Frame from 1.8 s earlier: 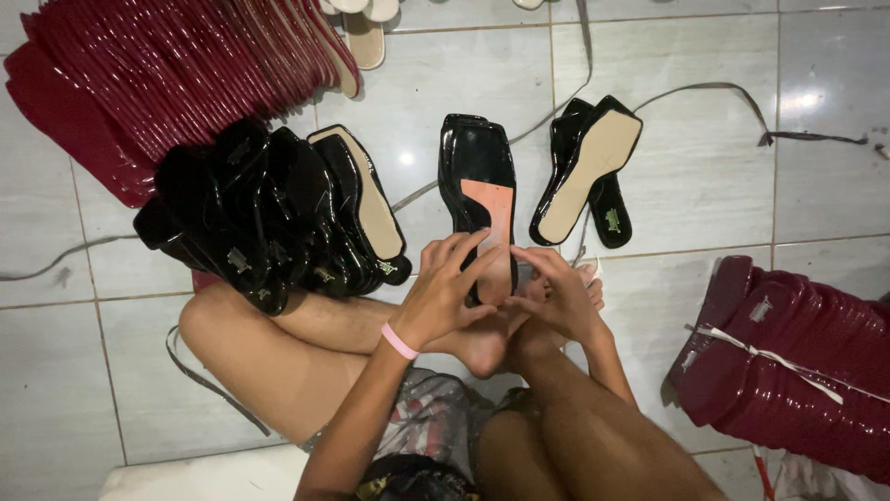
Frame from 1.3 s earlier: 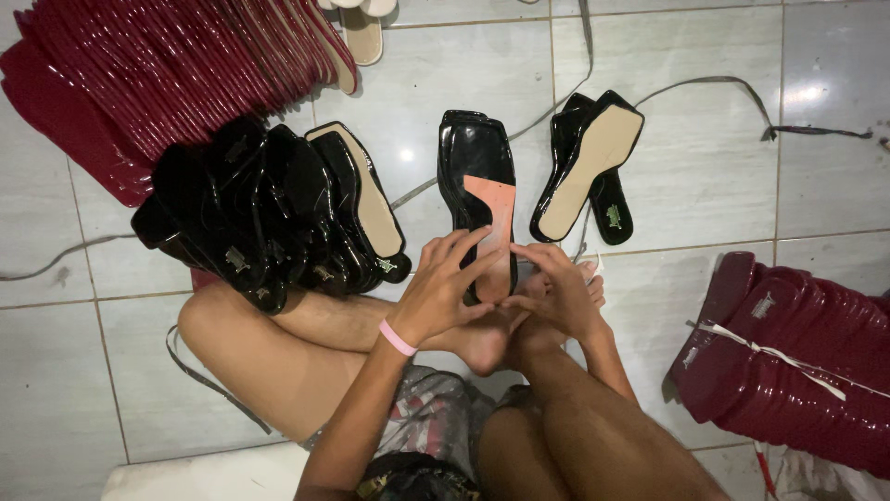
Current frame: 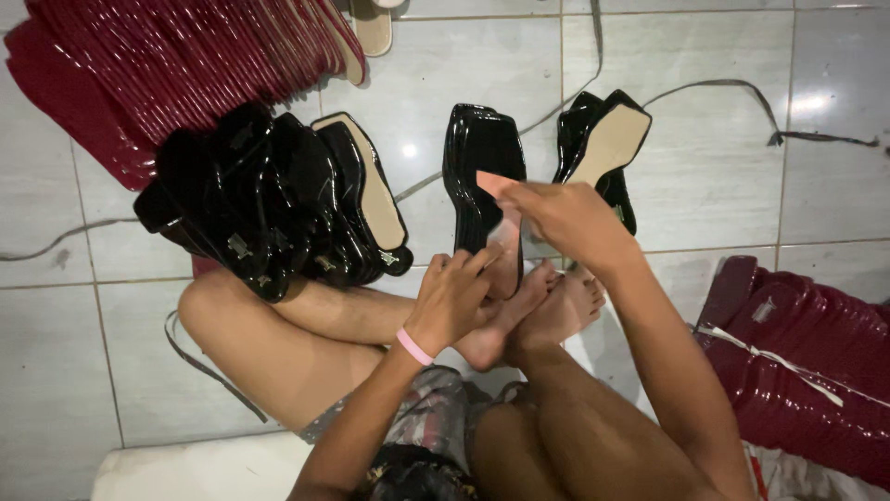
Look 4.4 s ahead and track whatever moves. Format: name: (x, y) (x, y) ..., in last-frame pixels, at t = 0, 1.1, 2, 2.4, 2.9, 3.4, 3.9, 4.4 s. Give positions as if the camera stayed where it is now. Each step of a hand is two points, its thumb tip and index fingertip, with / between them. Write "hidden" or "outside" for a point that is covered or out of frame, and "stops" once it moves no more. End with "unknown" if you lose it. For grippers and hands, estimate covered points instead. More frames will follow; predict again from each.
orange translucent template: (503, 230) (533, 234) (530, 226) (541, 200) (507, 227) stops
glossy black insole: (485, 199) (485, 199) (485, 199) (564, 177) stops
left hand: (494, 305)/(487, 288) (491, 247)/(484, 230) (504, 283)/(482, 248) (507, 301)/(485, 243) (492, 307)/(499, 250) (492, 304)/(498, 251) (499, 306)/(507, 260) (504, 306)/(508, 260)
right hand: (514, 208)/(497, 189) (690, 224)/(661, 227) (533, 232)/(541, 223) (547, 246)/(543, 247) (515, 272)/(525, 226) (519, 280)/(517, 233) (520, 279)/(519, 232) (570, 219)/(558, 221)

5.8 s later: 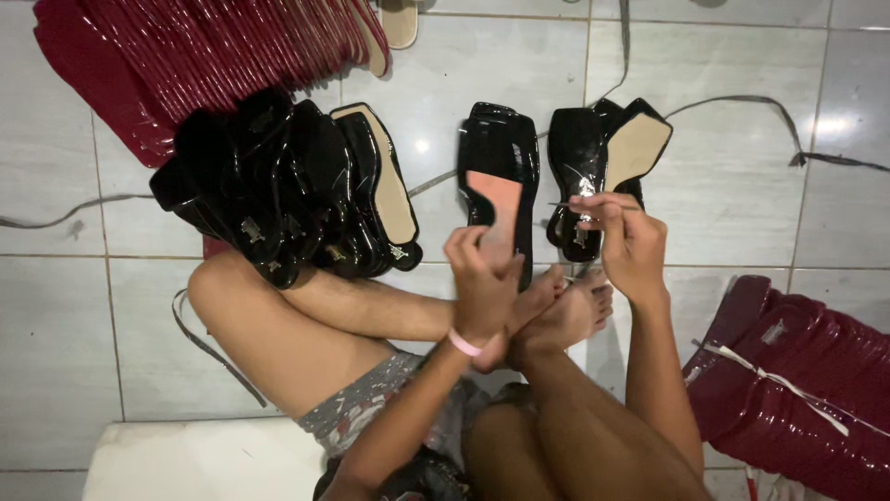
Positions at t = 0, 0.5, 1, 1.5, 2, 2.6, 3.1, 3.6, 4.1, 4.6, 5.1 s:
orange translucent template: (499, 220) (452, 215) (518, 224) (510, 225) (511, 223) (506, 225) (504, 227) (505, 226) (508, 225) stops
thin marking pen: (578, 205) (624, 226) hidden hidden hidden hidden hidden hidden (584, 227) (512, 227) (531, 183)
glossy black insole: (495, 199) (429, 200) (417, 193) stops
left hand: (520, 258)/(485, 228) (465, 248)/(460, 247) (505, 305)/(509, 239) (510, 302)/(509, 241) (506, 300)/(507, 244) (505, 301)/(505, 244) (498, 302)/(502, 245) (497, 300)/(506, 249) (494, 298)/(506, 247) (495, 299)/(500, 255) (508, 256)/(490, 231)
right hand: (609, 200)/(584, 203) (629, 219)/(609, 225) (527, 277)/(538, 222) (524, 296)/(530, 232) (520, 298)/(529, 237) (513, 300)/(524, 238) (513, 298)/(523, 240) (512, 298)/(522, 239) (583, 224)/(570, 226) (529, 231)/(508, 219) (552, 192)/(536, 188)

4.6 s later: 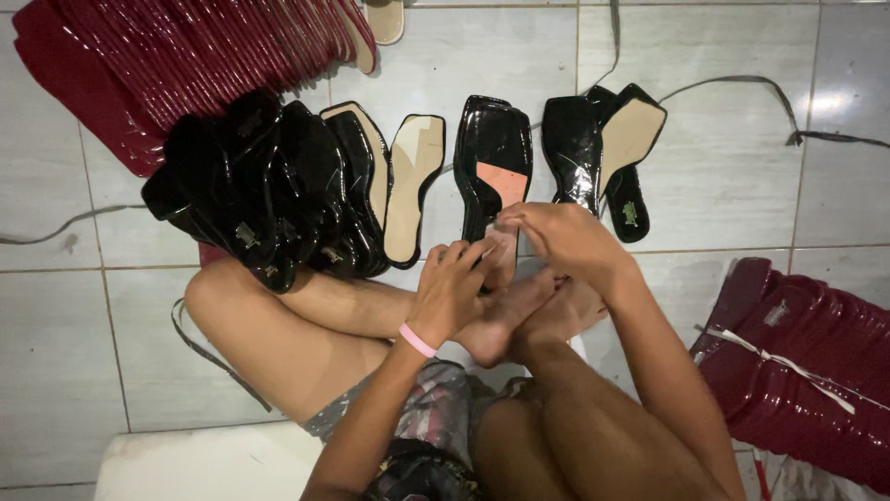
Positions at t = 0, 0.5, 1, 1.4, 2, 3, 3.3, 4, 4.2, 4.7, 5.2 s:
orange translucent template: (505, 216) (504, 212) (479, 197) (430, 183) (503, 217) (505, 221) (506, 214) (502, 227) (500, 213) (488, 197) (491, 203)
thin marking pen: (509, 221) (527, 175) (567, 198) (574, 201) hidden hidden hidden hidden (540, 178) (571, 202) (575, 211)
glossy black insole: (491, 188) (491, 188) (493, 181) (410, 163) stops
left hand: (495, 294)/(498, 249) (506, 250)/(487, 226) (517, 246)/(479, 213) (474, 244)/(437, 218) (485, 299)/(498, 237) (482, 296)/(496, 248) (482, 299)/(495, 253) (500, 289)/(491, 248) (499, 251)/(479, 228) (514, 252)/(482, 222) (509, 254)/(480, 237)
right hand: (527, 224)/(505, 213) (548, 184)/(531, 180) (586, 191)/(567, 191) (598, 198)/(579, 198) (518, 278)/(524, 221) (536, 247)/(541, 219) (531, 223)/(517, 220) (505, 190)/(491, 173) (560, 178)/(547, 175) (592, 196)/(573, 201) (587, 205)/(568, 209)

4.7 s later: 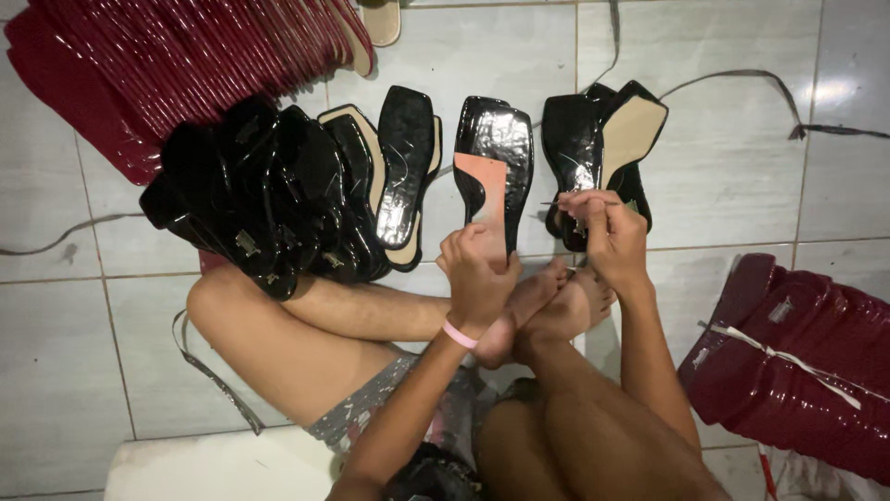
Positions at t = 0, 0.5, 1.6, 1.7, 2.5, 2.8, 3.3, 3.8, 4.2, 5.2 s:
orange translucent template: (488, 199) (492, 205) (492, 211) (489, 216) (496, 218) (505, 218) stops
thin marking pen: (573, 203) (577, 212) hidden hidden hidden hidden hidden hidden (580, 211) (524, 177)
glossy black insole: (496, 188) (496, 192) (352, 163) stops
left hand: (516, 254)/(483, 224) (511, 256)/(481, 239) (525, 282)/(487, 224) (521, 288)/(482, 219) (491, 294)/(494, 227) (491, 295)/(500, 234) (492, 295)/(506, 239) (493, 294)/(509, 237) (493, 296)/(505, 240) (513, 259)/(500, 233)
right hand: (594, 196)/(574, 201) (589, 205)/(569, 210) (570, 220)/(558, 227) (557, 228)/(551, 228) (514, 286)/(520, 226) (516, 288)/(521, 224) (515, 290)/(521, 225) (512, 287)/(520, 225) (580, 211)/(561, 213) (541, 186)/(523, 178)

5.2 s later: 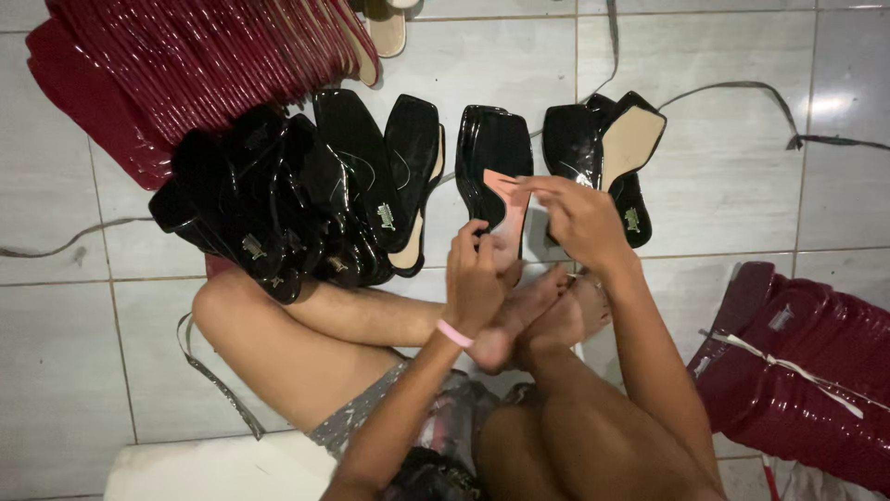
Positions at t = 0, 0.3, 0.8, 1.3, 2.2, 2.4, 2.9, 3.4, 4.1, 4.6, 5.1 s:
orange translucent template: (509, 220) (492, 208) (390, 202) (512, 225) (508, 219) (506, 219) (508, 218) (508, 213) (510, 218) (500, 201) (473, 204)
thin marking pen: (526, 184) (571, 203) (597, 213) hidden hidden hidden hidden (512, 223) (540, 200) (562, 183) (584, 213)
glossy black insole: (495, 193) (506, 192) (392, 176) (397, 192) stops
glossy black insole: hidden hidden (493, 193) (493, 193) (493, 193) (493, 193) (493, 193) (493, 193) (493, 193) (514, 179) (357, 180)
left hand: (515, 264)/(502, 239) (503, 250)/(474, 224) (409, 238)/(401, 232) (500, 296)/(498, 228) (498, 289)/(512, 237) (498, 290)/(512, 234) (498, 286)/(511, 236) (493, 289)/(507, 241) (496, 291)/(508, 246) (502, 250)/(475, 225) (482, 247)/(470, 243)
right hand: (542, 193)/(525, 184) (593, 202)/(575, 199) (619, 212)/(597, 215) (519, 266)/(531, 216) (517, 282)/(522, 220) (516, 282)/(522, 220) (523, 264)/(532, 217) (526, 219)/(510, 214) (516, 191)/(508, 186) (583, 185)/(565, 184) (590, 203)/(572, 211)

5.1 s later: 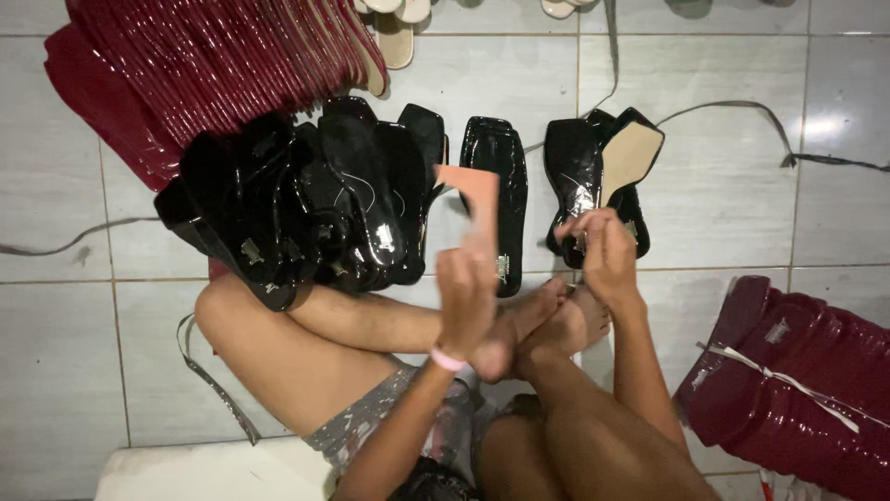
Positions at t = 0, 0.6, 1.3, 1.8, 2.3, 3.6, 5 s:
orange translucent template: (476, 212) (507, 230) (509, 231) (509, 231) (508, 230) (491, 207) (539, 239)
thin marking pen: (584, 223) hidden hidden hidden hidden (560, 221) hidden
glossy black insole: (495, 203) (495, 203) (495, 203) (495, 203) (495, 203) (494, 197) (360, 196)
left hand: (483, 254)/(472, 250) (503, 300)/(515, 236) (501, 303)/(515, 245) (505, 303)/(517, 245) (497, 302)/(507, 255) (497, 252)/(474, 233) (515, 277)/(504, 241)
right hand: (590, 213)/(573, 221) (521, 286)/(525, 231) (520, 300)/(523, 232) (519, 297)/(530, 230) (533, 228)/(520, 228) (586, 221)/(569, 218) (542, 253)/(555, 226)

